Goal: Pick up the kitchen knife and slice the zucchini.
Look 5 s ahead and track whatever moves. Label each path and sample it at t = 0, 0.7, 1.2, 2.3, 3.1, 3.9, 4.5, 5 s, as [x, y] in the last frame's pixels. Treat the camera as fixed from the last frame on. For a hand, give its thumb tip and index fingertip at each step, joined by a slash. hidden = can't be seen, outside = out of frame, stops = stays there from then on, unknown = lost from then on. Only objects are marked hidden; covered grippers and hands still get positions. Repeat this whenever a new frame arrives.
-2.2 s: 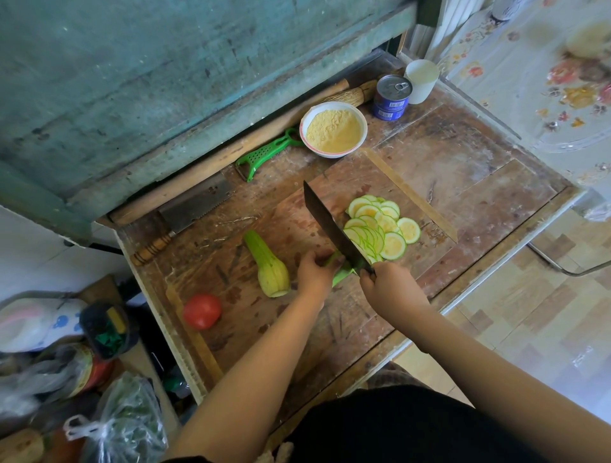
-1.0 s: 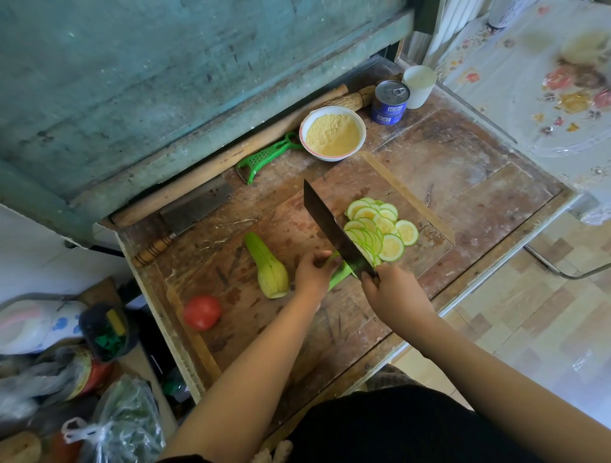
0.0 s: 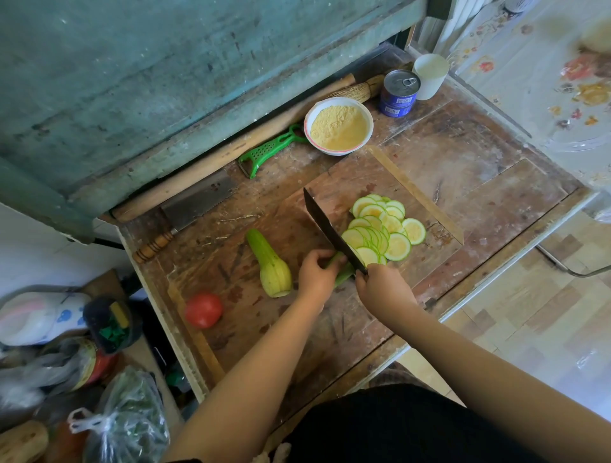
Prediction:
dark-bladed kitchen knife: [335, 236] [341, 235] [342, 237] [341, 234] [340, 236] [336, 239] [347, 234] [347, 240]
right hand: [358, 269]/[368, 287] [368, 272]/[381, 295] [368, 274]/[381, 297] [367, 272]/[380, 294] [365, 274]/[379, 295] [360, 274]/[369, 293] [372, 270]/[384, 295] [371, 276]/[385, 300]

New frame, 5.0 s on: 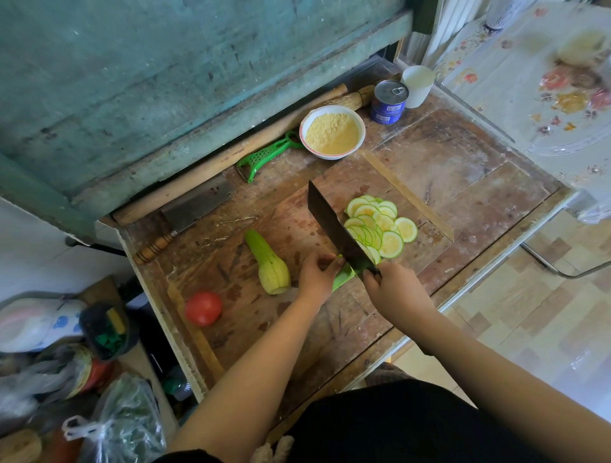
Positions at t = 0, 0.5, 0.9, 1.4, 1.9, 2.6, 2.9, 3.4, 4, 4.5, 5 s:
dark-bladed kitchen knife: [342, 235] [342, 236] [341, 238] [336, 236] [338, 232] [335, 236] [334, 240] [337, 235] [338, 237] [336, 238] [327, 233]
right hand: [365, 269]/[380, 291] [367, 271]/[379, 294] [364, 273]/[373, 293] [358, 270]/[366, 288] [363, 268]/[374, 290] [359, 272]/[370, 292] [357, 274]/[367, 293] [361, 271]/[372, 291] [361, 272]/[371, 292] [361, 275]/[372, 294] [351, 267]/[361, 283]

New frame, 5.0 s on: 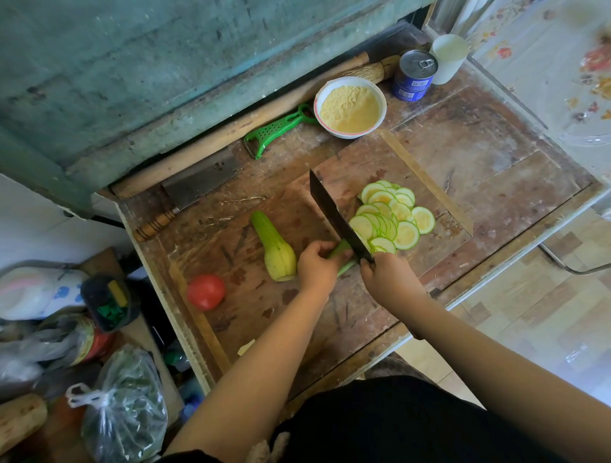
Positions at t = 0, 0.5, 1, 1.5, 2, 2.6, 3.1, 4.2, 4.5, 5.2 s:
right hand: [364, 259]/[374, 277] [374, 262]/[387, 285] [374, 266]/[385, 288] [363, 261]/[371, 279] [372, 262]/[385, 285] [374, 267]/[383, 287] [369, 266]/[378, 286] [364, 264]/[373, 281] [366, 262]/[374, 281] [375, 269]/[389, 292]

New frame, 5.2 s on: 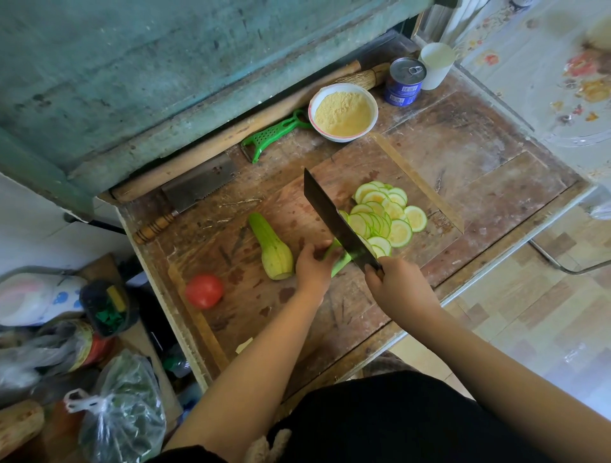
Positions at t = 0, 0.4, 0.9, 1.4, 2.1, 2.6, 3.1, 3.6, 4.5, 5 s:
right hand: [368, 264]/[381, 285] [364, 263]/[376, 284] [357, 260]/[366, 277] [366, 263]/[379, 285] [360, 262]/[369, 281] [362, 262]/[371, 281] [365, 268]/[377, 289] [364, 267]/[373, 286] [366, 267]/[377, 287] [359, 262]/[371, 280]

